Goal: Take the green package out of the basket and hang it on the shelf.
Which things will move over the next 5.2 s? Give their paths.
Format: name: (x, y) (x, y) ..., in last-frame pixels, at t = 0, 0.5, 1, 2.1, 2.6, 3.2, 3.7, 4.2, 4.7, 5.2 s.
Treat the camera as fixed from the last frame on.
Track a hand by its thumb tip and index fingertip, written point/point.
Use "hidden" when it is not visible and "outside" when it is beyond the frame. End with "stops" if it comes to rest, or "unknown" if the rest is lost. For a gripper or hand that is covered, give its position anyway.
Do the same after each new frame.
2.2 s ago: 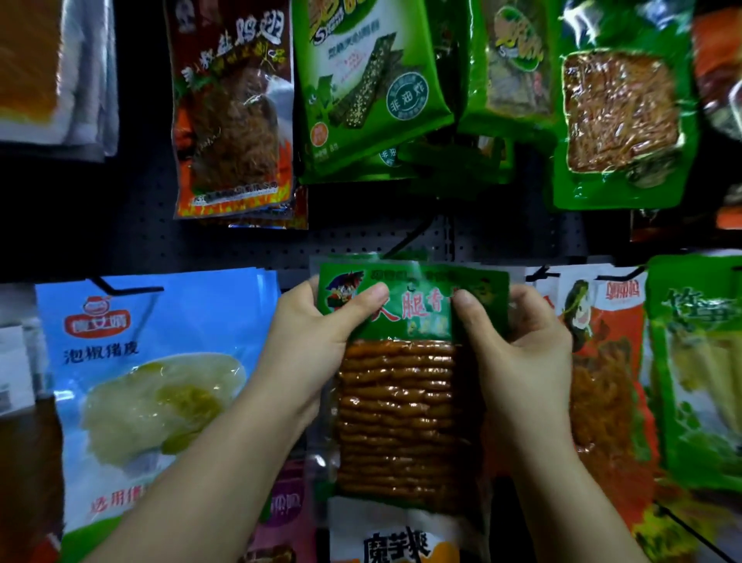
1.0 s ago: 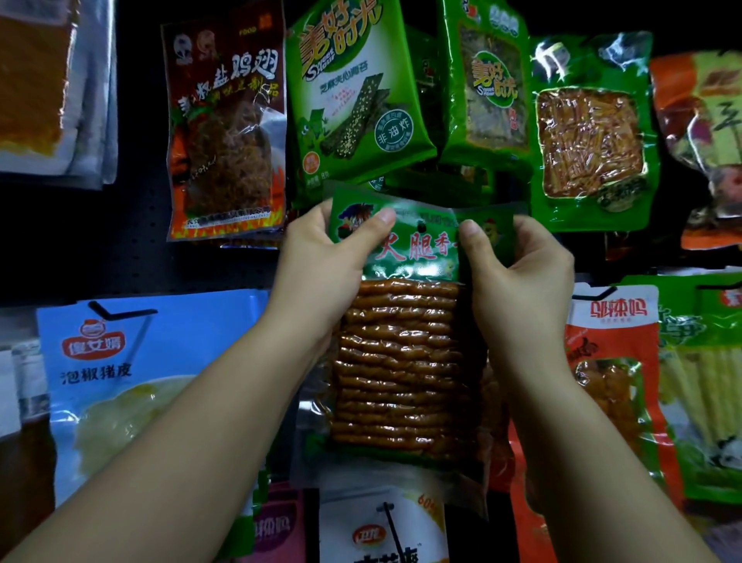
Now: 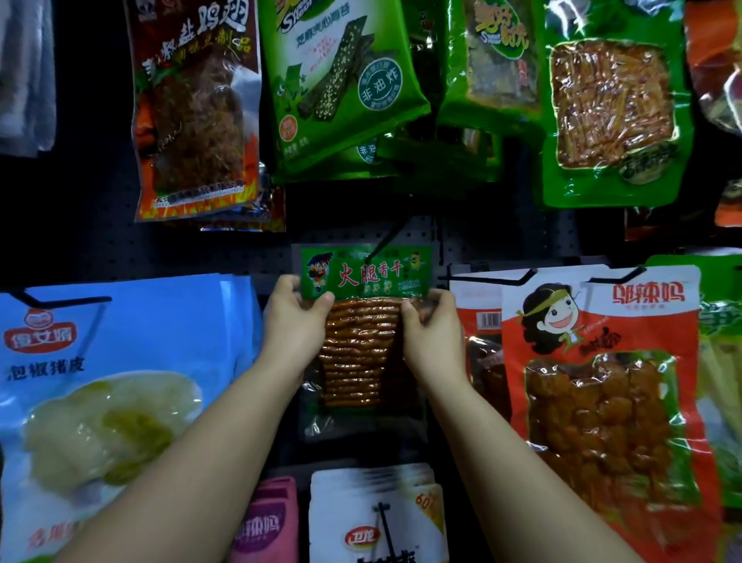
green packet of dried tofu strips: (365, 339) (356, 338) (361, 334) hidden hidden hidden hidden hidden (363, 323) (363, 323)
left hand: (331, 290)/(318, 279) (331, 308)/(307, 300) (327, 405)/(301, 390) unknown
right hand: (406, 297)/(421, 289) (394, 308)/(416, 299) (377, 404)/(418, 377) unknown

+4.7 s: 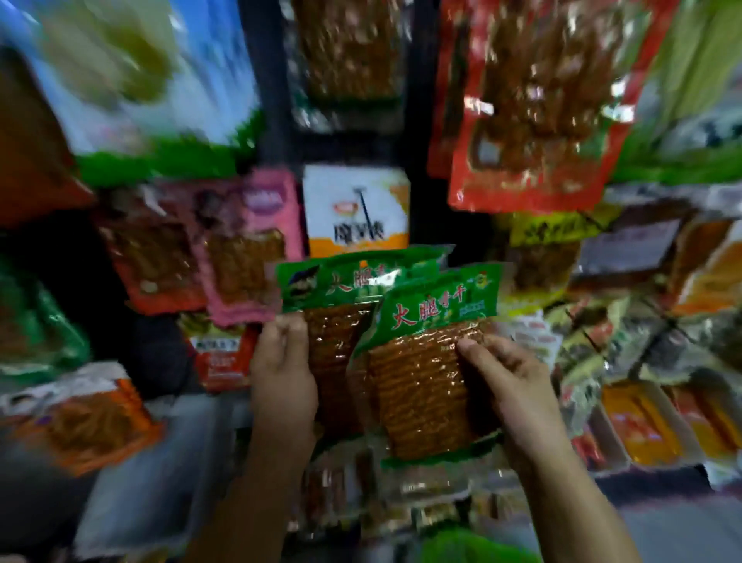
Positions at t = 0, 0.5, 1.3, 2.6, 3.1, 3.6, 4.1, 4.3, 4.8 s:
green packet of dried tofu strips: (339, 354) (251, 113) outside outside (326, 14) outside outside hidden hidden
green packet of dried tofu strips: (431, 383) (354, 184) (428, 4) (371, 95) (371, 92) (358, 114) (342, 62) (358, 33) outside
left hand: (296, 318)/(315, 328) (189, 44)/(205, 43) outside outside outside outside outside outside outside
right hand: (448, 343)/(446, 353) (382, 112)/(374, 110) outside (399, 16)/(402, 38) (396, 21)/(400, 45) (390, 58)/(405, 73) outside outside outside

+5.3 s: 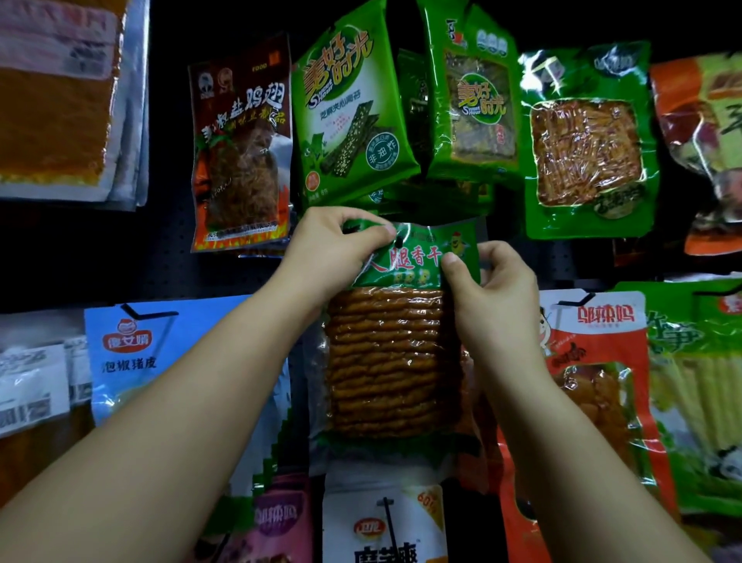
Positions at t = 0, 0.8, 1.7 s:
green packet of dried tofu strips: (394, 346) (376, 355) (371, 349)
left hand: (397, 226)/(400, 231) (337, 317)/(323, 311) (335, 399)/(319, 391)
right hand: (446, 247)/(450, 255) (415, 317)/(407, 334) (401, 409)/(408, 415)

